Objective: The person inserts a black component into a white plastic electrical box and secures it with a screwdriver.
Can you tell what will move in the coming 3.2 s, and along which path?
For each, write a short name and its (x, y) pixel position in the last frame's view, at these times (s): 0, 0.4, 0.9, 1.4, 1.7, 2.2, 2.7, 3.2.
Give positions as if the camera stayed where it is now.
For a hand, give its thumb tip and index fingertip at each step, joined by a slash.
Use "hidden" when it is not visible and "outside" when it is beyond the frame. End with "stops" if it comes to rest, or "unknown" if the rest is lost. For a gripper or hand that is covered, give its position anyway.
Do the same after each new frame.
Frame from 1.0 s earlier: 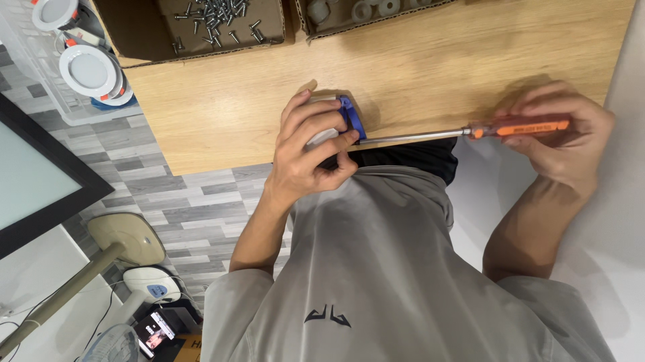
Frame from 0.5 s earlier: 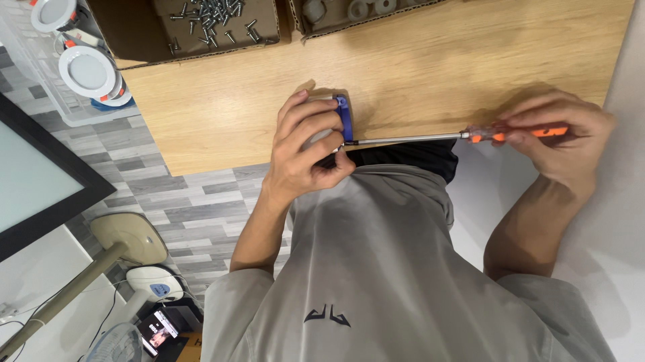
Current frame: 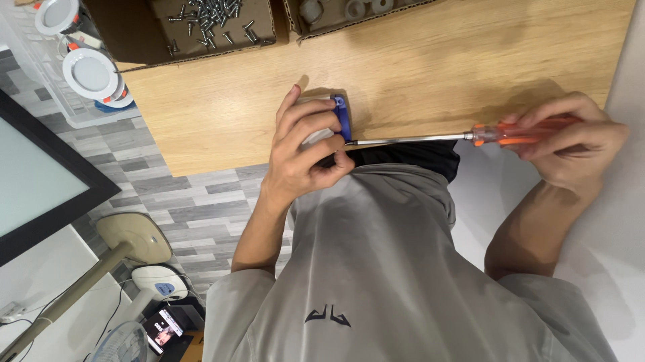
orange-handled screwdriver: (474, 136) (481, 150) (509, 145) (483, 91) (478, 88) (457, 80) stops
white plastic electrical box: (317, 124) (316, 125) (312, 128) (321, 135) (324, 134) (335, 130) (330, 131) (330, 131)
blue plastic cover: (343, 118) (342, 121) (342, 124) (353, 128) (356, 126) (366, 123) (401, 144) (400, 160)
left hand: (341, 141)/(340, 149) (340, 139)/(339, 145) (348, 152)/(341, 149) (213, 47)/(194, 62) (355, 144)/(324, 119) (386, 143)/(377, 98) (398, 170)/(420, 140) (397, 190)/(416, 147)
right hand: (508, 145)/(524, 149) (547, 187)/(538, 177) (572, 178)/(583, 172) (521, 109)/(547, 124) (509, 97)/(529, 114) (481, 87)/(492, 87) (420, 113)/(421, 94) (409, 125)/(411, 122)

